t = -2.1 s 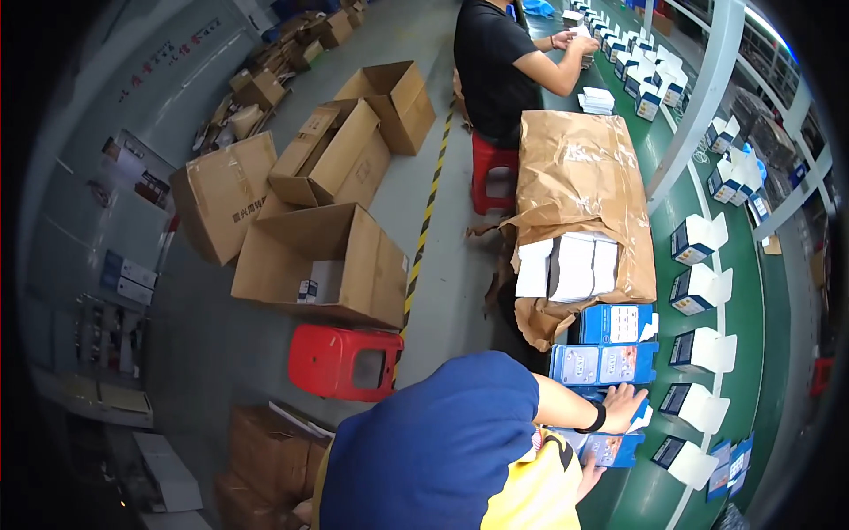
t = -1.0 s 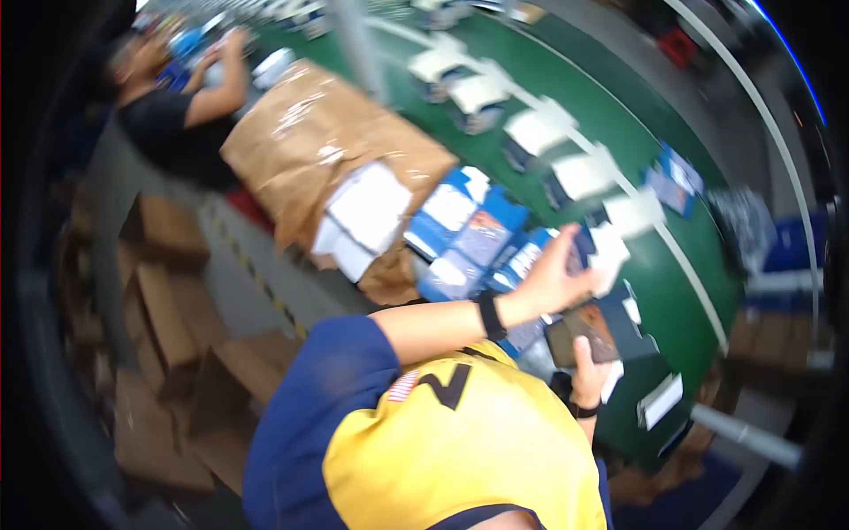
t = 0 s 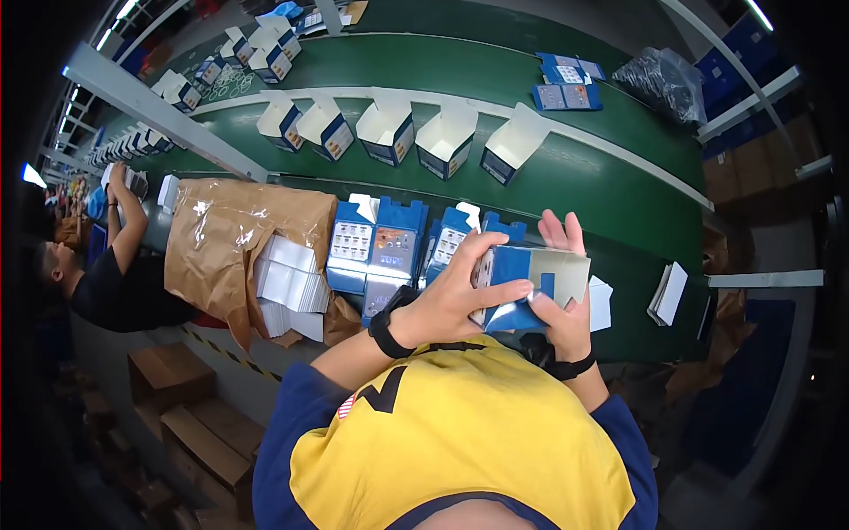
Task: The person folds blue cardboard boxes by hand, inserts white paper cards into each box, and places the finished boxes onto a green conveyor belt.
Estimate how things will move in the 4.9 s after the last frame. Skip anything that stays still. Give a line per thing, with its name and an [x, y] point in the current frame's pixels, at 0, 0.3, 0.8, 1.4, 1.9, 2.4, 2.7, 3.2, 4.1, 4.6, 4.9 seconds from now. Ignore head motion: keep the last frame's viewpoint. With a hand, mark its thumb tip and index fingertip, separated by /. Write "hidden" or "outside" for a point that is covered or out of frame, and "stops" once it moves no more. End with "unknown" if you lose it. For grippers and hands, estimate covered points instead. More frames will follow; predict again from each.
blue cardboard box: [528, 288] [523, 288] [518, 299] [530, 296] [529, 261] [529, 161] stops
blue cardboard box: hidden hidden hidden hidden hidden [478, 269] [479, 262] [546, 281] [606, 328] [660, 337] [624, 327]
left hand: [500, 316]/[523, 278] [505, 321]/[523, 290] [500, 324]/[523, 290] [512, 337]/[523, 245] [496, 282]/[531, 273] [457, 281]/[460, 226] [471, 268]/[456, 217] [511, 299]/[506, 239] [510, 343]/[522, 306] [527, 354]/[547, 301] [512, 352]/[537, 291]
right hand: [549, 288]/[571, 215] [542, 286]/[556, 226] [521, 295]/[529, 254] [594, 294]/[568, 220] [564, 242]/[548, 221] [529, 201]/[568, 181] [485, 286]/[503, 262] [519, 310]/[533, 246] [560, 307]/[576, 234] [603, 312]/[569, 268] [527, 313]/[522, 265]

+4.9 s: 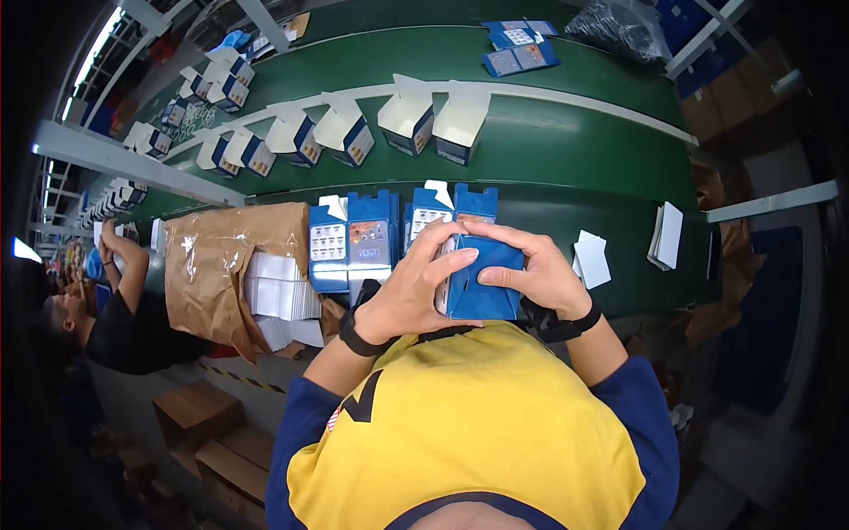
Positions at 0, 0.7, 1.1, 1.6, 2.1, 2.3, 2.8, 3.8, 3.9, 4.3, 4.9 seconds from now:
blue cardboard box: [479, 277] [519, 237] [398, 215] [450, 114] [382, 110] stops
blue cardboard box: hidden hidden hidden [463, 247] [463, 246] [460, 243] [484, 243] [486, 258] [483, 264] [473, 267] [466, 276]
left hand: [478, 324]/[476, 255] [505, 310]/[477, 207] [481, 269]/[479, 211] [448, 267]/[425, 215] [449, 258]/[429, 203] [453, 241]/[414, 194] [457, 242]/[453, 203] [476, 294]/[475, 249] [481, 298]/[486, 258] [484, 310]/[474, 267] [484, 322]/[475, 249]
right hand: [483, 281]/[468, 231] [548, 247]/[500, 189] [535, 195]/[510, 186] [476, 153]/[507, 105] [484, 239]/[496, 224] [478, 253]/[504, 226] [485, 279]/[489, 218] [486, 262]/[512, 178] [506, 261]/[517, 176] [497, 263]/[507, 200] [479, 277]/[474, 223]

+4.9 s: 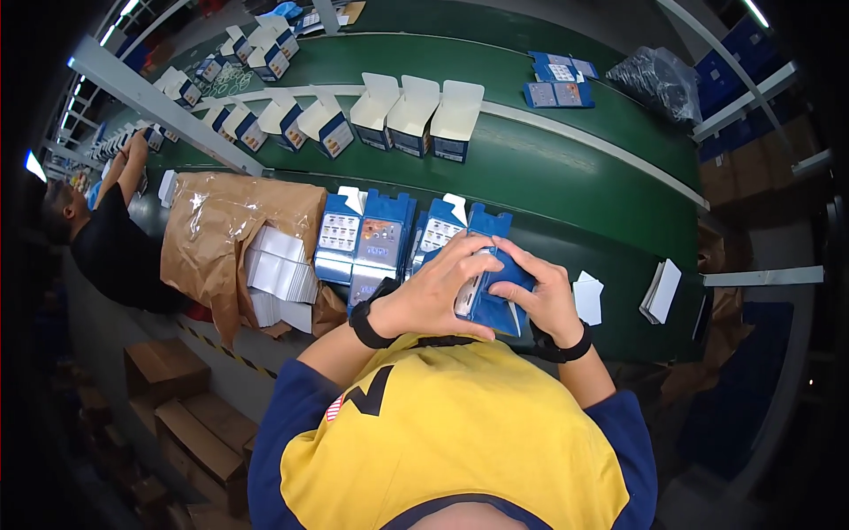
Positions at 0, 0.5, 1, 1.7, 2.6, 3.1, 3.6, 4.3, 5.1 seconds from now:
blue cardboard box: [494, 289] [518, 278] [505, 259] [469, 136] stops
blue cardboard box: hidden hidden hidden [464, 260] [484, 271] [510, 269] [519, 261] [494, 252] [455, 257]
left hand: [491, 338]/[501, 266] [509, 338]/[501, 230] [491, 289]/[514, 264] [443, 264]/[442, 220] [473, 238]/[455, 228] [496, 304]/[481, 223] [523, 302]/[510, 213] [502, 312]/[502, 258] [469, 319]/[476, 232]
right hand: [493, 295]/[498, 243] [564, 274]/[539, 210] [552, 228]/[537, 211] [516, 199]/[551, 188] [492, 282]/[492, 263] [535, 300]/[537, 223] [534, 259]/[545, 206] [524, 259]/[539, 210] [469, 271]/[471, 223]

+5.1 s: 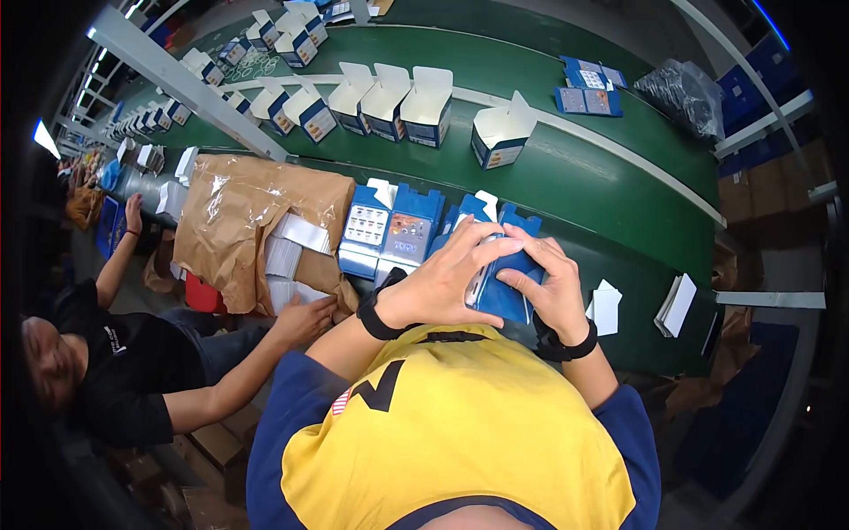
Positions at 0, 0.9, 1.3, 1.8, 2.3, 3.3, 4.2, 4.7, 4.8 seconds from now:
blue cardboard box: [505, 280] [505, 239] [507, 141] [493, 136] stops
blue cardboard box: hidden hidden [486, 258] [488, 257] [519, 247] [553, 264] [539, 277] [532, 273] [531, 274]
left hand: [498, 324]/[517, 247] [506, 280]/[538, 260] [476, 265]/[465, 220] [469, 256]/[459, 217] [518, 216]/[489, 200] [529, 293]/[539, 212] [522, 310]/[532, 275] [515, 308]/[530, 261] [516, 309]/[532, 260]
right hand: [502, 278]/[507, 233] [576, 244]/[558, 221] [518, 167]/[567, 132] [511, 277]/[523, 259] [529, 287]/[541, 266] [573, 282]/[594, 235] [557, 283]/[566, 253] [526, 278]/[539, 235] [525, 276]/[537, 235]

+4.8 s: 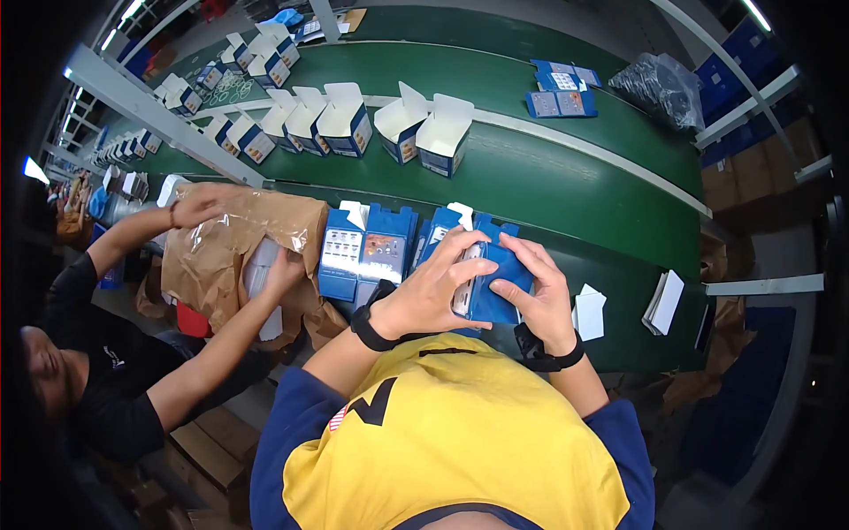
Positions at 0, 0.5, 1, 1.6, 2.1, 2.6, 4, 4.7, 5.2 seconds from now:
blue cardboard box: [492, 284] [514, 296] [550, 283] [522, 246] [516, 157] stops
blue cardboard box: hidden hidden hidden hidden [488, 267] [494, 273] [570, 283] [557, 282] [569, 285]
left hand: [486, 328]/[494, 267] [498, 340]/[515, 253] [518, 339]/[525, 245] [491, 278]/[523, 261] [470, 283]/[464, 234] [487, 270]/[450, 227] [547, 323]/[560, 281] [539, 320]/[557, 267] [552, 326]/[566, 250]
right hand: [492, 289]/[502, 239] [511, 296]/[512, 252] [596, 267]/[595, 219] [553, 233]/[531, 224] [518, 191]/[553, 162] [506, 281]/[523, 260] [626, 277]/[602, 222] [552, 285]/[558, 243] [565, 275]/[560, 239]

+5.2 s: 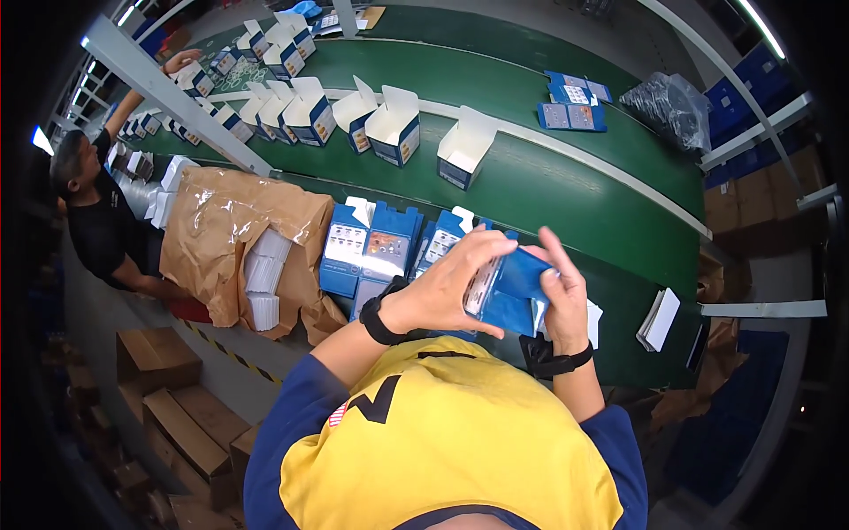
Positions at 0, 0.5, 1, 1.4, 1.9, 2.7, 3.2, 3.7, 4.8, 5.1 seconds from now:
blue cardboard box: [509, 291] [520, 284] [521, 278] [524, 220] [510, 168] stops
blue cardboard box: hidden hidden hidden hidden [476, 278] [522, 280] [536, 294] [535, 300] [531, 300] [539, 293]
left hand: [500, 337]/[515, 253] [498, 332]/[519, 258] [518, 327]/[515, 236] [471, 251]/[482, 202] [457, 282]/[457, 233] [504, 277]/[499, 243] [497, 313]/[514, 250] [518, 338]/[529, 298] [519, 341]/[543, 266] [536, 336]/[528, 238]
right hand: [520, 282]/[521, 243] [561, 262]/[555, 229] [564, 270]/[566, 225] [546, 236]/[544, 209] [522, 243]/[550, 233] [511, 317]/[526, 277] [555, 328]/[568, 243] [568, 299]/[572, 244] [544, 288]/[549, 251] [566, 278]/[571, 240]

